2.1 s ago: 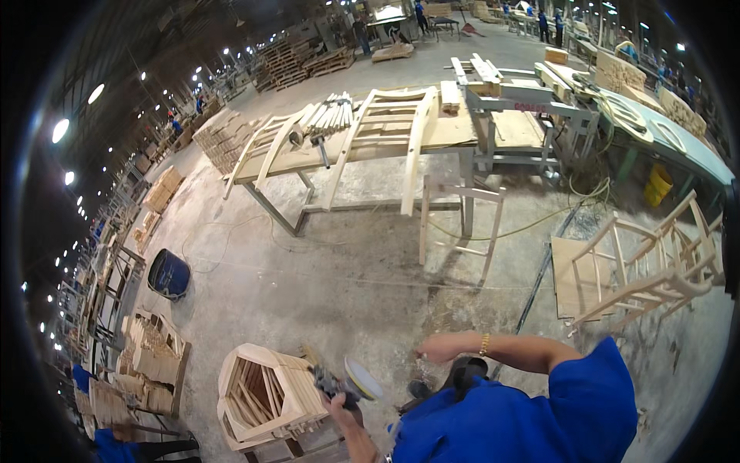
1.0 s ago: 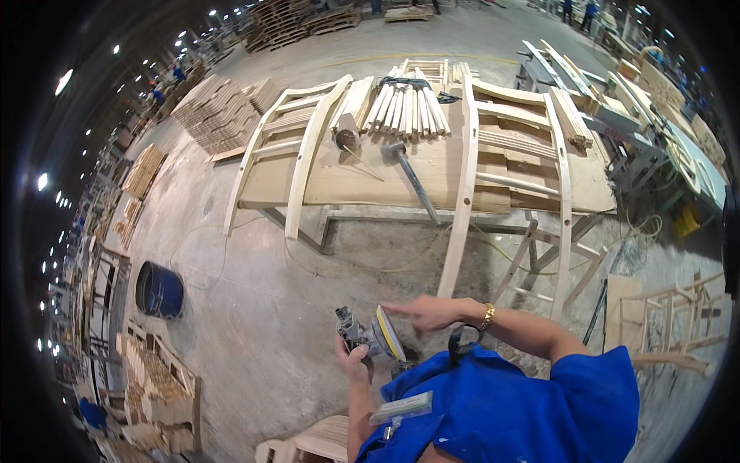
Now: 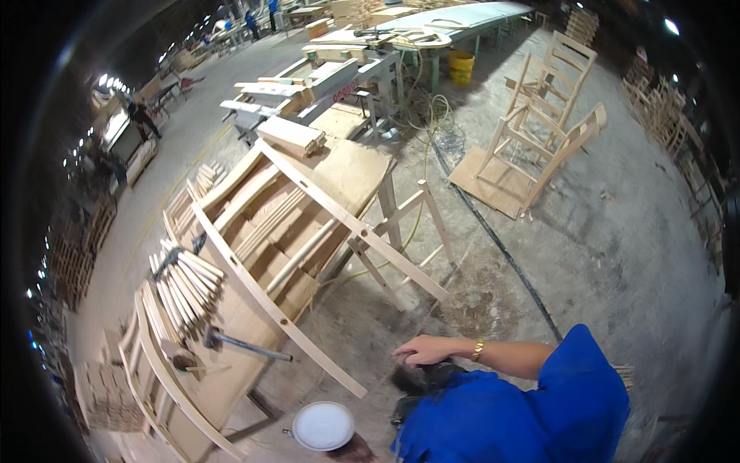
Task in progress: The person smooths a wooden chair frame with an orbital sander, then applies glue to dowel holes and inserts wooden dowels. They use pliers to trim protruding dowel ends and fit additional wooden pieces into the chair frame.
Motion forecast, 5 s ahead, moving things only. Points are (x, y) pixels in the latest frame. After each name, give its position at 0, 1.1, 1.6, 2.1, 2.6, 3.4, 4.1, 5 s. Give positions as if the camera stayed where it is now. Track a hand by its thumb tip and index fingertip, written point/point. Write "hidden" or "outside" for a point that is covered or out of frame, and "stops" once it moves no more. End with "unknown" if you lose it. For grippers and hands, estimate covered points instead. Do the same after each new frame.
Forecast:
orbital sander with yellow pad: (323, 428) (468, 112) (402, 93) (382, 82) (379, 68) (415, 83) (489, 121) (542, 255)
thin yellow air hose: (429, 145) (429, 145) (429, 145) (413, 82) (403, 89) (407, 95) hidden (439, 124)
left hand: (317, 446)/(312, 427) (458, 103)/(454, 100) (394, 88)/(388, 89) (372, 76)/(362, 84) (378, 65)/(367, 75) (415, 82)/(398, 87) (493, 127)/(484, 139) (546, 247)/(534, 273)
right hand: (409, 361)/(395, 353) (528, 196)/(527, 197) (489, 138)/(489, 141) (390, 33)/(389, 30) (378, 39)/(379, 40) (410, 72)/(403, 77) (470, 107)/(465, 118) (530, 230)/(515, 248)

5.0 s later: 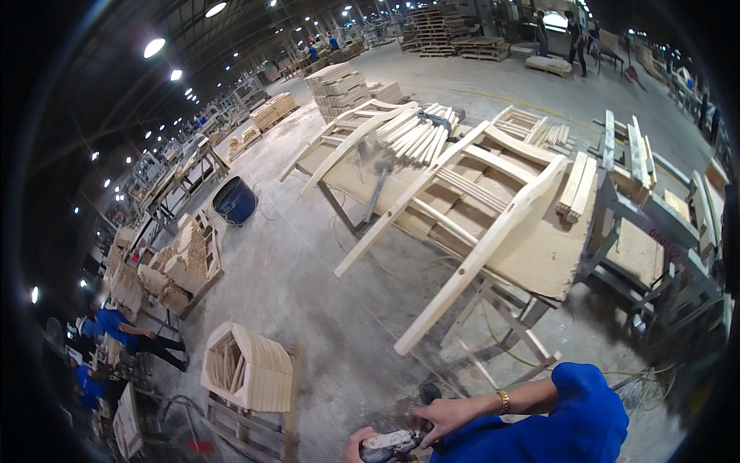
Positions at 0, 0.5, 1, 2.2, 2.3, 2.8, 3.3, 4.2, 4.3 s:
orbital sander with yellow pad: (390, 447) (338, 353) (406, 305) (419, 189) (421, 182) (418, 177) (425, 172) stops
thin yellow air hose: (636, 376) (603, 357) (574, 344) hidden hidden hidden hidden hidden hidden
left hand: (398, 457)/(374, 429) (338, 342)/(345, 298) (362, 280)/(374, 261) (406, 229)/(410, 215) (405, 228)/(410, 215) (406, 226)/(410, 216) (403, 235)/(404, 223) stops
right hand: (422, 444)/(416, 426) (340, 361)/(335, 324) (401, 323)/(410, 290) (411, 200)/(424, 180) (411, 195)/(423, 174) (407, 188)/(417, 168) (412, 183)/(423, 165) stops

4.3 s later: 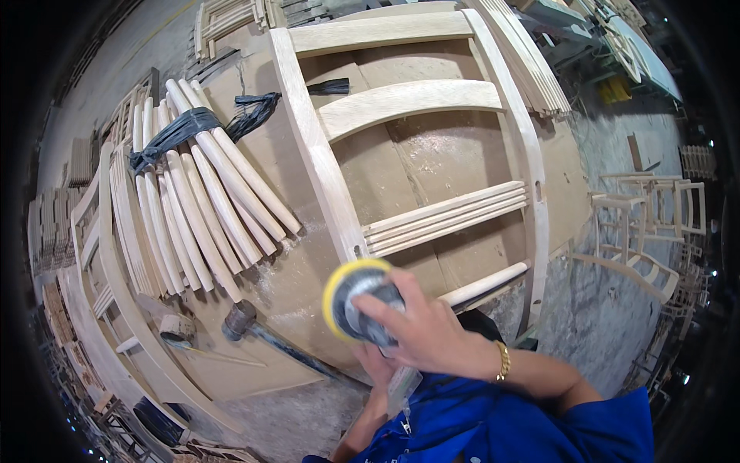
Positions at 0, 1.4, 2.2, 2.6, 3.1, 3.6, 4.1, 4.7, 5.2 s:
orbital sander with yellow pad: (363, 302) (551, 250) (540, 208) (541, 202) (548, 180) (538, 164) (543, 162) (546, 221) (542, 250)
thin yellow air hose: hidden (645, 197) (649, 237) (628, 222) (638, 196) (624, 188) (624, 189) (626, 189) (635, 229)
left hand: (398, 335)/(363, 319) (397, 309)/(371, 288) (473, 176)/(445, 186) (458, 180)/(444, 179) (483, 176)/(468, 180) (491, 169)/(472, 142) (498, 171)/(472, 141) (501, 173)/(473, 141) (489, 165)/(470, 140)
right hand: (378, 328)/(350, 288) (541, 274)/(546, 244) (525, 229)/(524, 204) (525, 231)/(522, 202) (551, 197)/(535, 174) (547, 189)/(532, 161) (556, 186)/(543, 160) (563, 241)/(541, 226) (553, 268)/(540, 247)

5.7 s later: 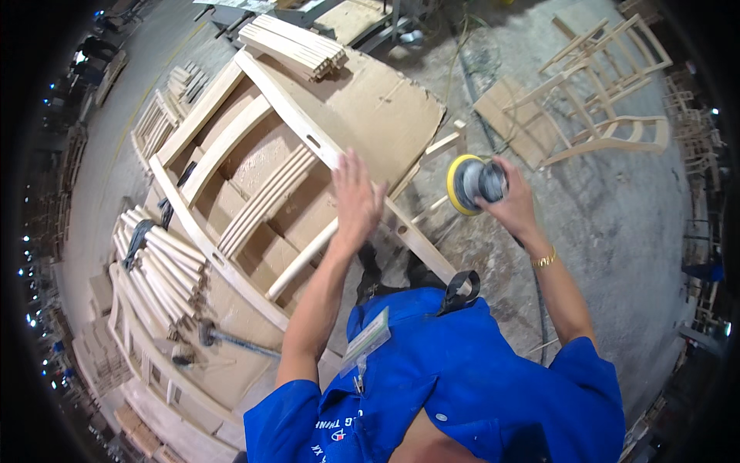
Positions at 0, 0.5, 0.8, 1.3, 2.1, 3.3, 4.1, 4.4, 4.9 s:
orbital sander with yellow pad: (476, 184) (394, 175) (404, 234) (377, 234) (440, 261) (380, 250) (279, 342) (286, 339) (320, 361)
thin yellow air hose: (509, 110) (511, 126) (521, 134) (479, 112) hidden hidden (445, 163) (443, 170) (473, 163)
left hand: (382, 186)/(360, 159) (392, 294)/(383, 278) (326, 339)/(295, 342) (336, 333)/(303, 333) (332, 326)/(305, 323) (332, 323)/(306, 318) (342, 332)/(320, 329) (342, 334)/(319, 330) (352, 351)/(330, 337)
right hand: (478, 198)/(493, 155) (401, 190)/(378, 175) (413, 236)/(393, 245) (407, 205)/(371, 212) (450, 223)/(417, 230) (397, 233)/(367, 214) (294, 324)/(264, 335) (302, 324)/(272, 335) (338, 347)/(310, 360)

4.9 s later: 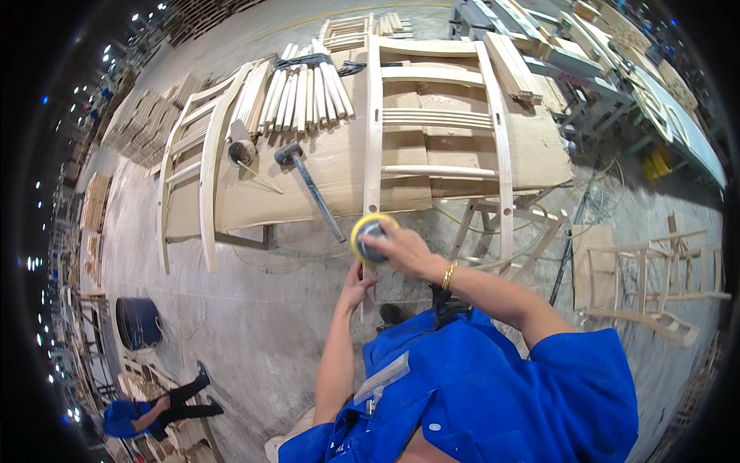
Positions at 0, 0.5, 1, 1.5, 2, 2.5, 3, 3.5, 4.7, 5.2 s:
orbital sander with yellow pad: (373, 238) (451, 252) (539, 141) (539, 140) (530, 127) stops
thin yellow air hose: (572, 214) (595, 197) (572, 220) (594, 172) (578, 181) (544, 219) (635, 220) (578, 189) hidden hidden
left hand: (374, 279)/(367, 255) (342, 307)/(341, 297) (359, 298)/(353, 291) (371, 305)/(356, 300) (357, 268)/(354, 266) (359, 270)/(362, 267) (356, 275)/(360, 276) (343, 341)/(346, 343) (243, 244)/(246, 240) (240, 159)/(247, 161)
right hand: (383, 254)/(360, 236) (451, 266)/(461, 231) (531, 144)/(548, 127) (548, 158)/(543, 171) (531, 197)/(528, 204) (468, 288)/(473, 282) (683, 268)/(685, 258) (534, 323)/(531, 325) (274, 182)/(268, 180) (267, 182)/(268, 176)

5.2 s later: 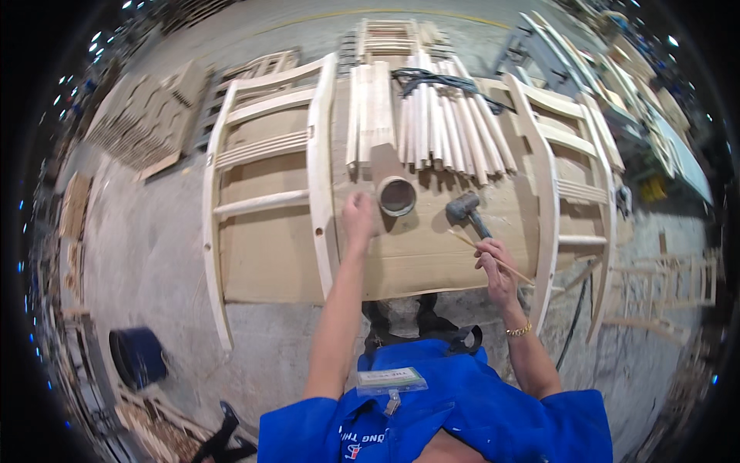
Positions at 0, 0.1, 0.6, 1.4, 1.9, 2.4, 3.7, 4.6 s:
glue cup with flat wooden paddle: (395, 193) (392, 193) (558, 300) (564, 290) (550, 292) (550, 292) (578, 242) (640, 171)
thin wooden glue stick: (491, 257) (506, 273) (582, 333) (601, 284) (586, 175) (582, 181) (631, 211) (637, 197)
left hand: (367, 195)/(367, 196) (375, 176)/(377, 183) (508, 265)/(510, 258) (528, 286)/(530, 291) (520, 298)/(521, 296) (517, 304)/(519, 302) (536, 250)/(533, 247) (606, 176)/(597, 166)
right hand: (483, 254)/(478, 244) (497, 266)/(495, 258) (559, 318)/(566, 319) (597, 277)/(599, 274) (574, 172)/(574, 174) (568, 181)/(569, 181) (614, 212)/(614, 211) (624, 198)/(626, 197)

